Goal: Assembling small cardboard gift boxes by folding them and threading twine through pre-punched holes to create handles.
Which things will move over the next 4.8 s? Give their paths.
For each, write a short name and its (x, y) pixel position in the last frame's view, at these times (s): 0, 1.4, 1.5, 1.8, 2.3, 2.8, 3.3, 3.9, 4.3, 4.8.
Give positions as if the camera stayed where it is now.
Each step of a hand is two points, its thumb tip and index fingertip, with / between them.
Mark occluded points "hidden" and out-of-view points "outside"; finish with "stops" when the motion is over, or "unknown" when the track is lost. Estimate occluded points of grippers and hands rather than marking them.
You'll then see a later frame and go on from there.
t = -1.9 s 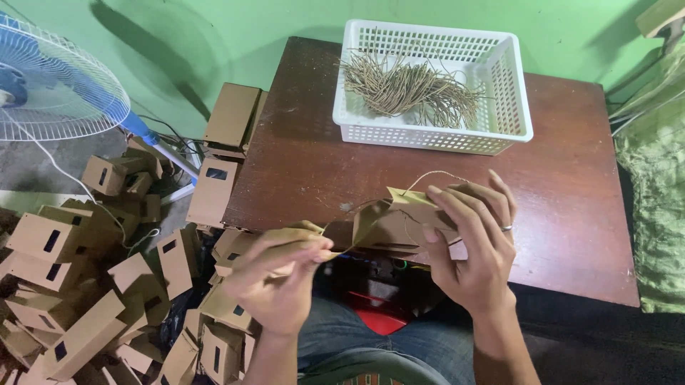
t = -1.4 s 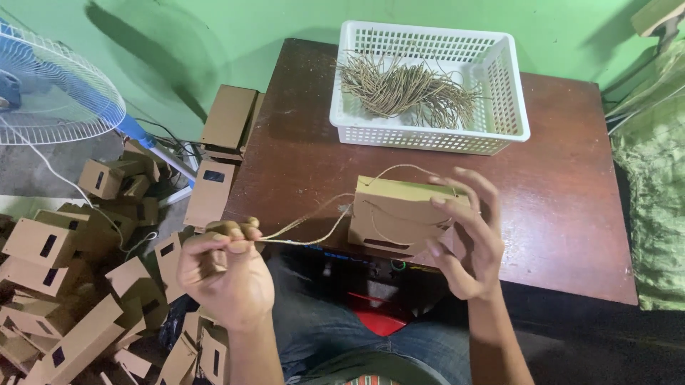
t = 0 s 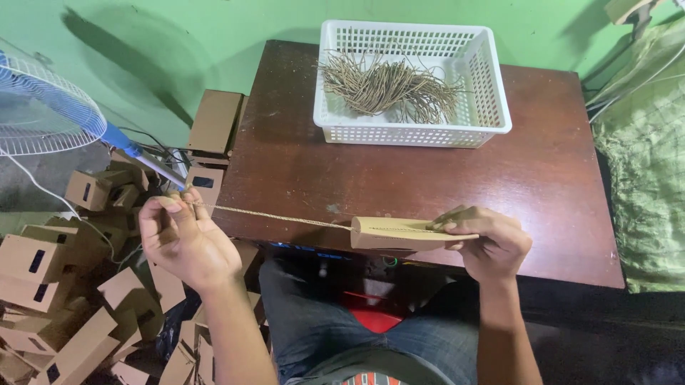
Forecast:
brown cardboard gift box with window: (407, 233) (386, 194) stops
piece of twine: (278, 217) (332, 256) (345, 253) (374, 262) (396, 289) (386, 290) (419, 264) (425, 268) stops
left hand: (174, 195)/(165, 203) (306, 263)/(303, 270) (334, 265)/(332, 275) (393, 264)/(395, 228) (410, 283)/(424, 215) (408, 289)/(428, 224) (419, 261)/(417, 270) (420, 268)/(418, 273) (424, 275)/(422, 282) (420, 270)/(420, 275)
right hand: (438, 239)/(445, 232) (435, 234)/(420, 239) (430, 239)/(420, 243) (418, 245)/(410, 240) (406, 281)/(415, 280) (405, 291)/(407, 286) (422, 265)/(428, 261) (428, 276)/(435, 267) (429, 275)/(437, 269) (421, 283)/(429, 267)

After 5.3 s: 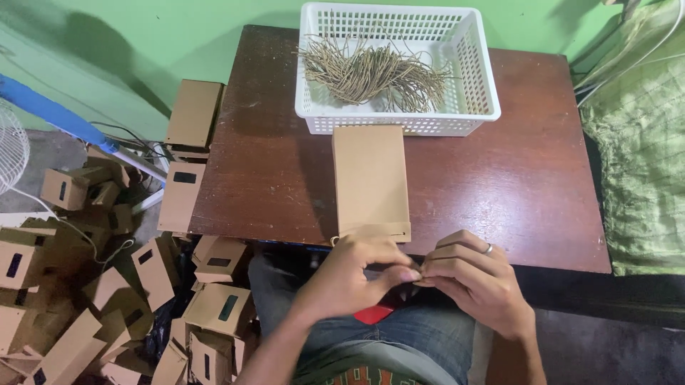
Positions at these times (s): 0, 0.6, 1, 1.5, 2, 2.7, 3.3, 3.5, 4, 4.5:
brown cardboard gift box with window: (370, 183) (343, 184) (310, 208) (332, 246) (337, 229) (334, 222) (342, 228) (339, 234) (369, 267) (371, 254)
piece of twine: (417, 275) (440, 291) (457, 253) (440, 205) (438, 184) (439, 183) (441, 212) (456, 215) (454, 213) (470, 206)
left hand: (419, 276)/(420, 275) (417, 252)/(422, 209) (406, 176)/(365, 172) (355, 208)/(349, 190) (347, 177)/(343, 163) (339, 165)/(336, 160) (439, 216)/(455, 183) (449, 205)/(456, 223) (443, 203)/(438, 219) (420, 201)/(422, 209)
right hand: (424, 276)/(426, 271) (513, 314)/(521, 318) (532, 262)/(545, 273) (507, 208)/(512, 212) (501, 192)/(505, 197) (499, 192)/(500, 199) (464, 214)/(470, 218) (467, 212)/(469, 219) (478, 208)/(476, 216) (556, 210)/(554, 222)

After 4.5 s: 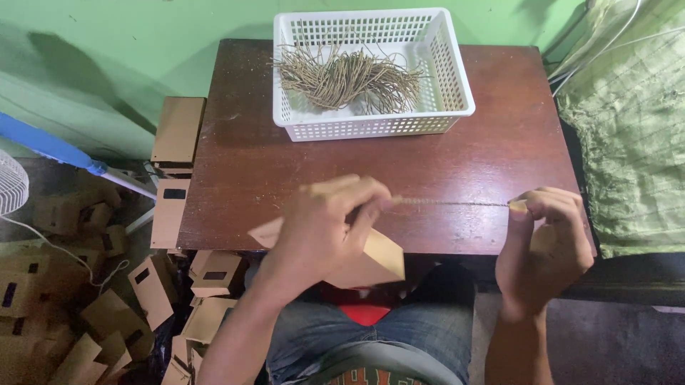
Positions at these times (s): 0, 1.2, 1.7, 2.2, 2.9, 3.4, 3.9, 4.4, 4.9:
brown cardboard gift box with window: (348, 257) (333, 198) (333, 198) (323, 227) (363, 228) (405, 226) (347, 201) (354, 190) (351, 183)
piece of twine: (439, 202) (434, 267) (446, 239) (472, 233) (452, 236) (430, 231) (430, 215) (424, 226) (420, 230)
left hand: (388, 201)/(392, 209) (415, 246)/(413, 222) (441, 268)/(425, 254) (392, 244)/(414, 222) (337, 191)/(327, 182) (393, 254)/(384, 258) (314, 238)/(307, 236) (344, 249)/(344, 251) (406, 255)/(400, 206)
right hand: (521, 200)/(521, 211) (470, 228)/(471, 235) (503, 226)/(508, 229) (569, 224)/(567, 229) (492, 253)/(486, 260) (431, 250)/(431, 252) (457, 233)/(459, 239) (462, 214)/(463, 217) (455, 220)/(455, 227)

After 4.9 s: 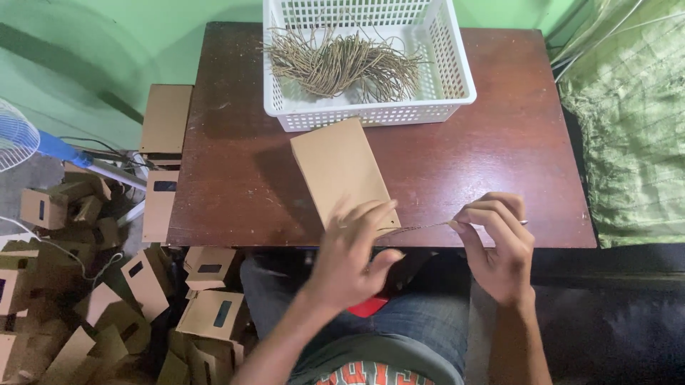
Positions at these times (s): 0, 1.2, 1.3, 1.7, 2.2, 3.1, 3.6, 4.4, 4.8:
piece of twine: (420, 227) (390, 219) (391, 219) (395, 221) (392, 222) (412, 208) (386, 217) (392, 219) (389, 223)
left hand: (405, 255)/(399, 202) (392, 212)/(397, 224) (389, 208)/(395, 218) (394, 213)/(401, 226) (388, 211)/(386, 239) (375, 206)/(382, 231) (371, 196)/(375, 219) (388, 212)/(387, 239) (386, 235)/(395, 218)
right hand: (455, 216)/(455, 223) (398, 223)/(397, 227) (396, 226)/(395, 229) (400, 223)/(399, 227) (400, 222)/(397, 228) (448, 199)/(445, 202) (403, 223)/(399, 228) (399, 220)/(399, 226) (394, 221)/(394, 227)

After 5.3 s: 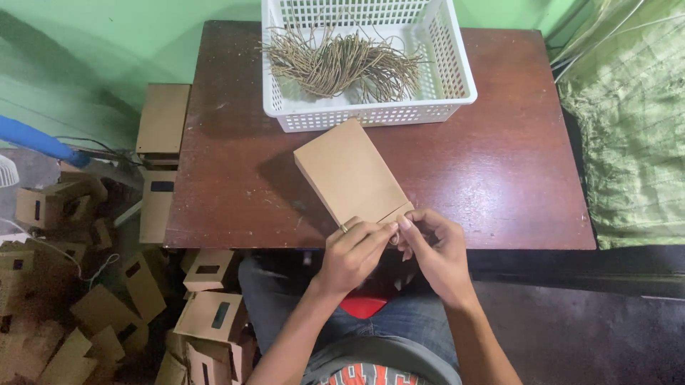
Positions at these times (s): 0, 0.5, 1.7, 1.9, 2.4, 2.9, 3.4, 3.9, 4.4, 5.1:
piece of twine: (396, 222) (387, 217) (392, 226) (393, 227) (393, 236) (389, 236) (385, 241) (389, 239) (395, 233) (409, 214)
left hand: (390, 227)/(399, 232) (377, 215)/(386, 219) (387, 230)/(391, 228) (384, 226)/(386, 228) (384, 226)/(382, 231) (393, 233)/(390, 236) (381, 224)/(380, 238) (377, 218)/(374, 231) (382, 226)/(378, 234) (396, 248)/(399, 224)
right hand: (402, 220)/(396, 229) (391, 230)/(402, 217) (398, 225)/(397, 236) (406, 224)/(403, 236) (431, 222)/(400, 221) (389, 231)/(390, 258) (393, 241)/(407, 262) (398, 252)/(402, 274) (411, 240)/(407, 265) (428, 204)/(424, 206)

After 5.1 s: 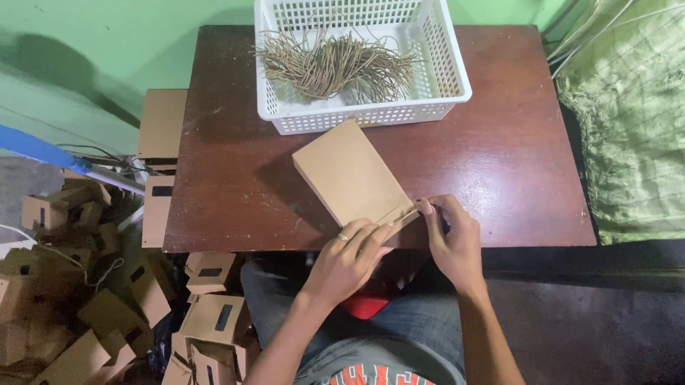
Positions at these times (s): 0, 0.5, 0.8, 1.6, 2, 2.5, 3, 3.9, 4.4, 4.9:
brown cardboard gift box with window: (353, 182) (356, 194) (356, 199) (377, 230) (389, 250) (402, 257) (385, 281) (374, 247) (374, 235) (385, 244)
piece of twine: (405, 215) (406, 225) (403, 233) (409, 248) (415, 237) (425, 254) (383, 273) (394, 299) (402, 323) (409, 322)
left hand: (392, 249)/(394, 225) (374, 257)/(383, 244) (370, 262)/(375, 257) (357, 274)/(364, 272) (366, 284)/(364, 269) (450, 353)/(423, 293) (416, 325)/(359, 252) (388, 307)/(386, 312) (385, 316)/(403, 319) (386, 320)/(395, 319)
right hand: (423, 205)/(420, 207) (431, 206)/(425, 211) (430, 213)/(425, 218) (452, 237)/(447, 229) (428, 251)/(447, 241) (452, 264)/(435, 224) (414, 285)/(387, 269) (397, 312)/(396, 306) (412, 313)/(416, 315) (442, 302)/(415, 296)

